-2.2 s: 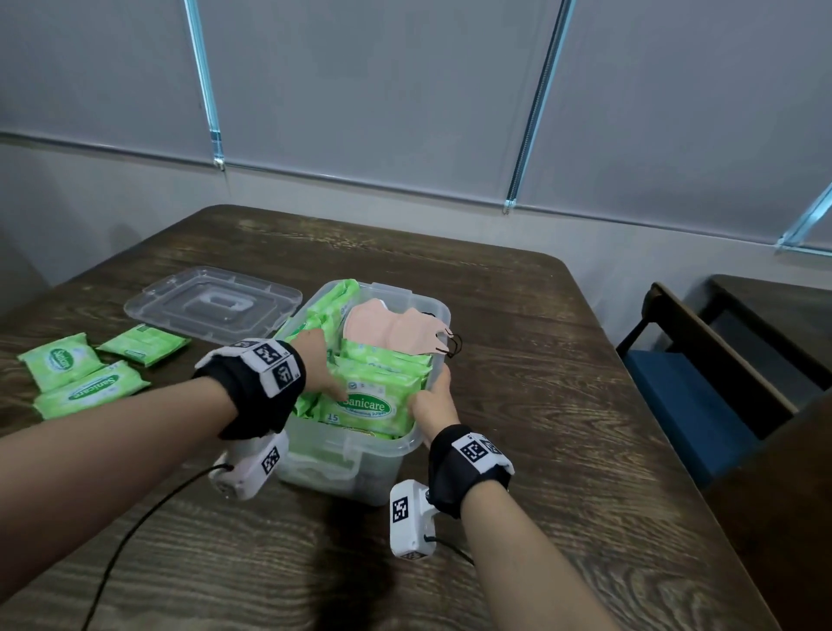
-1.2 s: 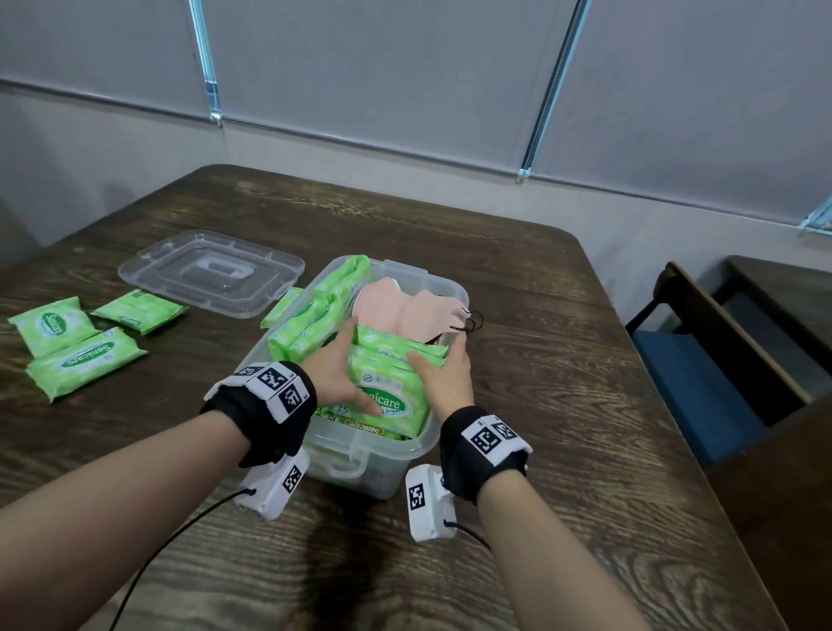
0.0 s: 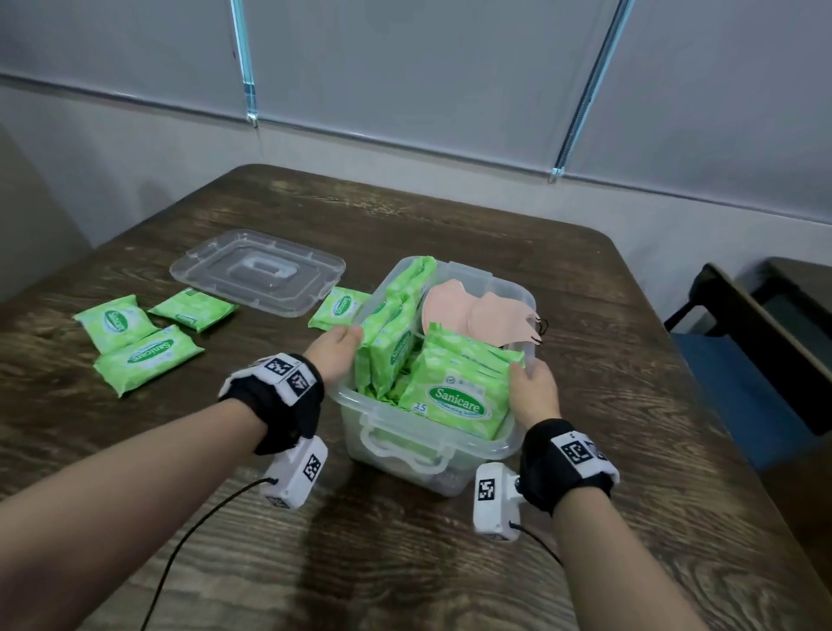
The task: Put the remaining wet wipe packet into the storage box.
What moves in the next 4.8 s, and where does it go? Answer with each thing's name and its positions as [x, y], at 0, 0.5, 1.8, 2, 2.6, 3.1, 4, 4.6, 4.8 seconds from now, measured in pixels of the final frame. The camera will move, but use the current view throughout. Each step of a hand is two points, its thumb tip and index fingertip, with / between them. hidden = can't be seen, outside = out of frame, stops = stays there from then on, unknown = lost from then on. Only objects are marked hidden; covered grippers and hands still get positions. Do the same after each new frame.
clear plastic storage box: [435, 377] [476, 381] [467, 375] stops
green wet wipe packet: [148, 358] [148, 358] [233, 369] [243, 376] [270, 392] [281, 381] [331, 373] [311, 376] [303, 375]
green wet wipe packet: [114, 321] [114, 321] [91, 309] [111, 317] [151, 385] [244, 405] [265, 405] [253, 399] [258, 397]
green wet wipe packet: [192, 308] [192, 308] [192, 308] [192, 308] [192, 308] [243, 336] [308, 375] [297, 370] [291, 408]
left hand: [360, 325]/[355, 330] [359, 337]/[364, 357] [160, 321]/[136, 296] [166, 347]/[145, 329] [171, 366]/[172, 366] [268, 318]/[261, 343] [260, 355]/[279, 353] [292, 332]/[279, 326] [310, 315]/[293, 339]
right hand: [515, 364]/[513, 367] [549, 389]/[571, 392] [206, 347]/[223, 351] [220, 353]/[235, 358] [252, 374]/[264, 376] [253, 371]/[271, 364] [316, 348]/[297, 354] [307, 337]/[291, 347] [290, 347]/[286, 347]

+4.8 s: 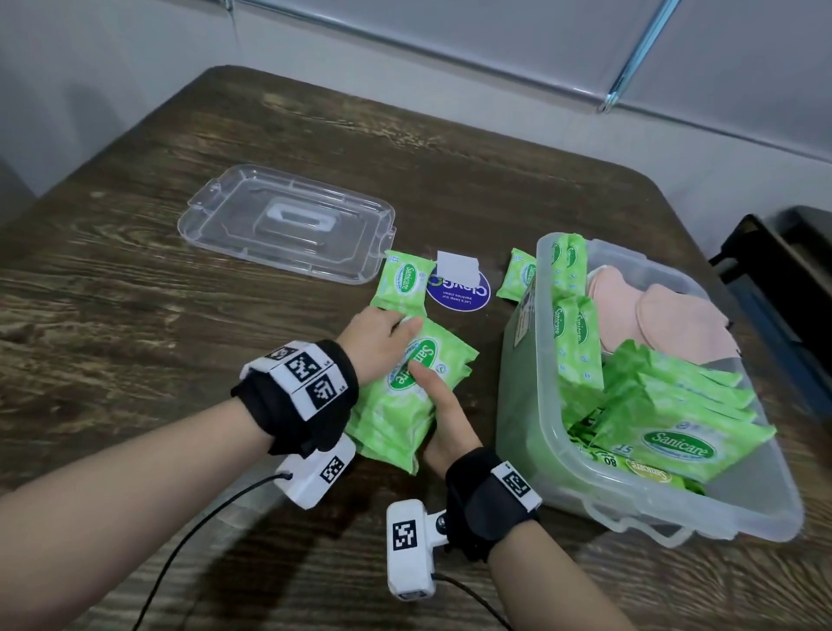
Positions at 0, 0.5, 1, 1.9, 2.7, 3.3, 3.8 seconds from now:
green wet wipe packet: [410, 390] [431, 374] [427, 381] [649, 379] outside outside outside
green wet wipe packet: [387, 442] [404, 412] [398, 420] [587, 448] [792, 474] [801, 475] hidden
green wet wipe packet: [377, 419] [385, 429] [377, 439] [508, 420] hidden hidden hidden
green wet wipe packet: [404, 281] [407, 282] [403, 302] [486, 275] [680, 449] [669, 438] [658, 429]
left hand: [418, 315]/[397, 347] [406, 289]/[368, 288] [407, 319]/[375, 305] [474, 283]/[490, 282] [641, 437]/[649, 393] [672, 465]/[646, 392] [751, 336]/[701, 324]
right hand: [408, 365]/[387, 357] [432, 364]/[420, 356] [426, 370]/[414, 364] [670, 369]/[621, 345] outside/[831, 409] outside/[829, 396] outside

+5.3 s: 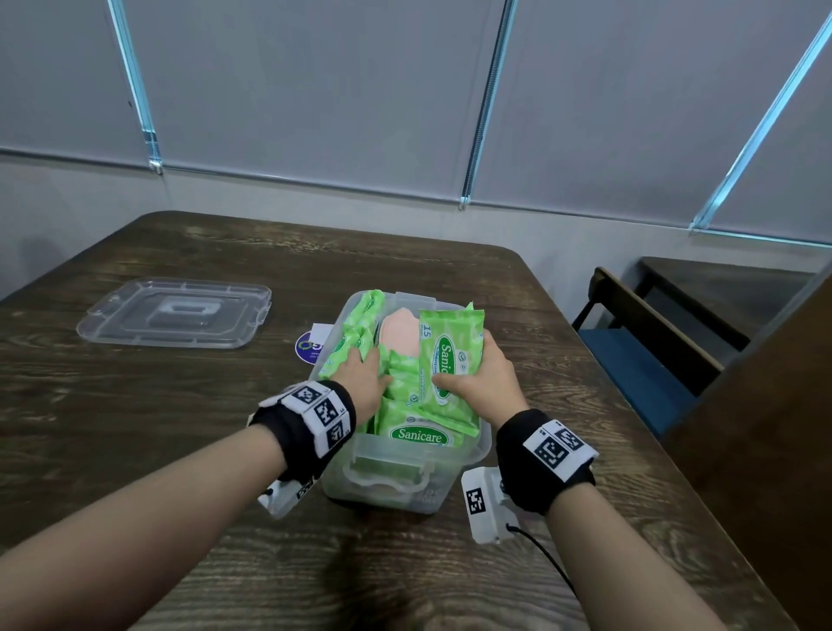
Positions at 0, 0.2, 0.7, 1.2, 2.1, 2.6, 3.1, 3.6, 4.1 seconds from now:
green wet wipe packet: [450, 358] [449, 366] [415, 385] [430, 404] [429, 420] stops
left hand: [388, 374]/[376, 351] [390, 379]/[371, 363] [423, 412]/[422, 363] [426, 430]/[422, 392] [413, 430]/[407, 406] [388, 397]/[387, 405] [372, 385]/[381, 384] [413, 423]/[414, 422] [369, 385]/[361, 367]
right hand: [433, 378]/[454, 335] [433, 382]/[448, 338] [422, 425]/[409, 352] [446, 427]/[443, 382] [438, 409]/[442, 416] [459, 392]/[453, 404] [464, 400]/[461, 399] [472, 409]/[479, 405] [467, 418]/[464, 378]

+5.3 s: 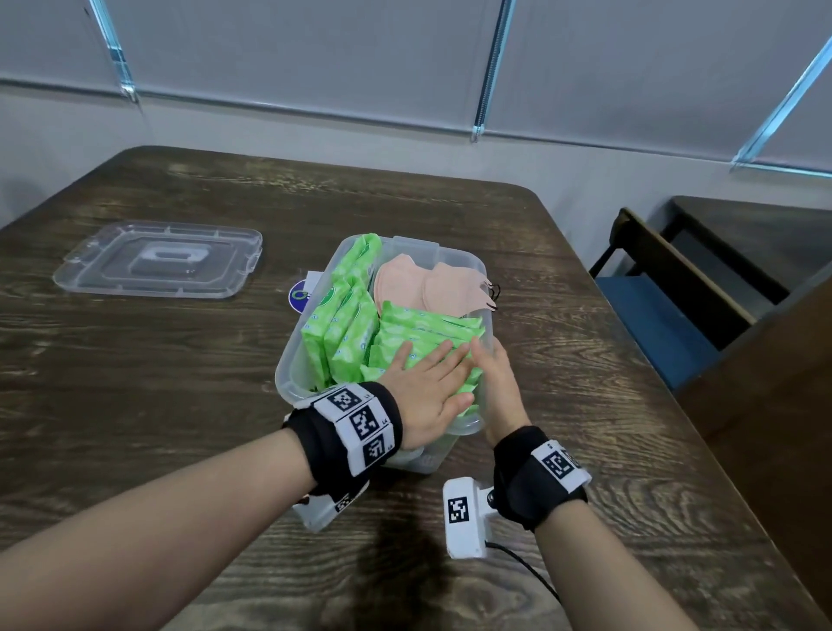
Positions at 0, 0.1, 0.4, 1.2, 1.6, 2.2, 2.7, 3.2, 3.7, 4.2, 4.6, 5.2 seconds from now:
clear plastic storage box: [390, 351] [390, 352] [389, 354] [399, 355] [398, 355] [425, 366] [494, 355] [507, 334] [503, 324] [502, 324] [504, 328] [481, 345]
green wet wipe packet: [355, 338] [355, 338] [355, 338] [354, 343] [357, 348] [463, 321] stops
green wet wipe packet: hidden hidden hidden hidden hidden hidden [388, 283] [388, 283] [388, 283] [389, 282] [392, 284] [358, 236]
left hand: [466, 392]/[471, 352] [472, 390]/[473, 350] [455, 373]/[455, 334] [356, 337]/[333, 340] [361, 322]/[346, 333] [342, 316]/[327, 331] [384, 297]/[384, 310] [347, 310]/[341, 310] [367, 299]/[352, 313] [377, 286]/[350, 299] [404, 293]/[364, 278] [363, 248]/[366, 241]
right hand: [468, 339]/[464, 333] [470, 350]/[467, 333] [470, 348]/[467, 337] [472, 342]/[474, 330] [466, 346]/[459, 338] [505, 371]/[501, 350] [570, 367]/[565, 348] [576, 354]/[570, 324] [570, 342]/[562, 318] [573, 343]/[560, 318] [572, 346]/[561, 317] [552, 364]/[546, 325]

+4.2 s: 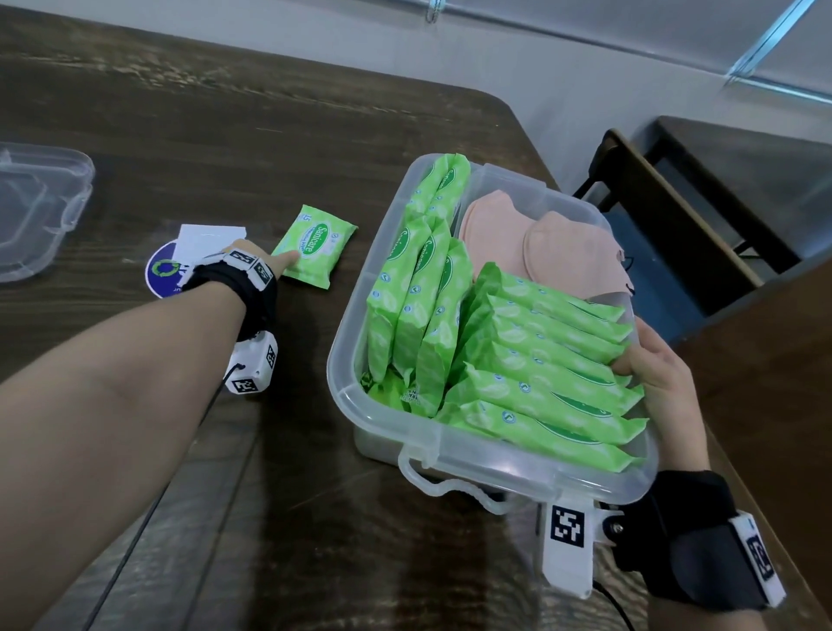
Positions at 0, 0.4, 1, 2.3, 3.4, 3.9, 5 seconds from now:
clear plastic storage box: [497, 332] [498, 337] [464, 378] [368, 528] [352, 554] stops
green wet wipe packet: [313, 245] [319, 247] [205, 191] [251, 590] [255, 624] [245, 612] outside
left hand: [296, 249]/[255, 269] [338, 259]/[277, 235] [232, 211]/[237, 196] [284, 542]/[247, 449] [311, 531]/[332, 395] [290, 516]/[298, 451] outside/[279, 477]
right hand: [610, 368]/[589, 325] [608, 373]/[586, 319] [589, 421]/[578, 350] [513, 571]/[506, 515] outside/[439, 478] outside/[434, 482] outside/[249, 554]

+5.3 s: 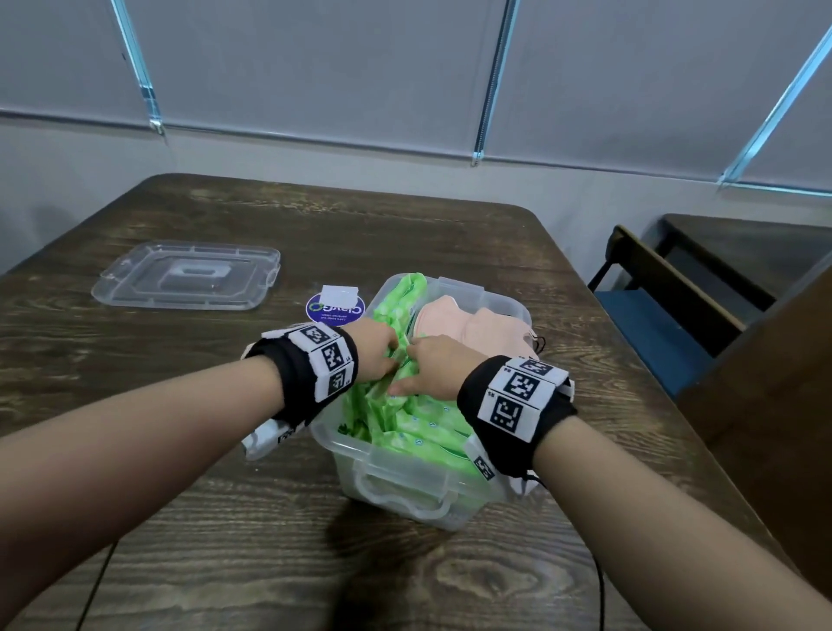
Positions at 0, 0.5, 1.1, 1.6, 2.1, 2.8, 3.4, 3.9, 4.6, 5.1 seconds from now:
clear plastic storage box: [426, 399] [426, 399] [426, 399] [426, 399] [426, 399] [426, 399] [421, 407] [422, 405] [425, 400] [387, 365]
pink face masks: [498, 333] [498, 333] [498, 333] [498, 333] [498, 333] [489, 339] [485, 297] [463, 343] [449, 331] [449, 331]
left hand: [397, 359]/[391, 349] [400, 350]/[383, 350] [405, 332]/[387, 345] [401, 395]/[414, 351] [393, 400]/[407, 363] [484, 334]/[446, 336] [493, 287]/[487, 269] [450, 317]/[458, 301] [428, 295]/[444, 298] [249, 307]/[249, 305]
right hand: [387, 389]/[413, 367] [391, 398]/[410, 343] [385, 410]/[411, 350] [452, 438]/[462, 380] [465, 424]/[467, 384] [498, 354]/[514, 316] [493, 356]/[532, 326] [505, 371]/[505, 345] [507, 369]/[504, 345] [466, 337]/[460, 317]

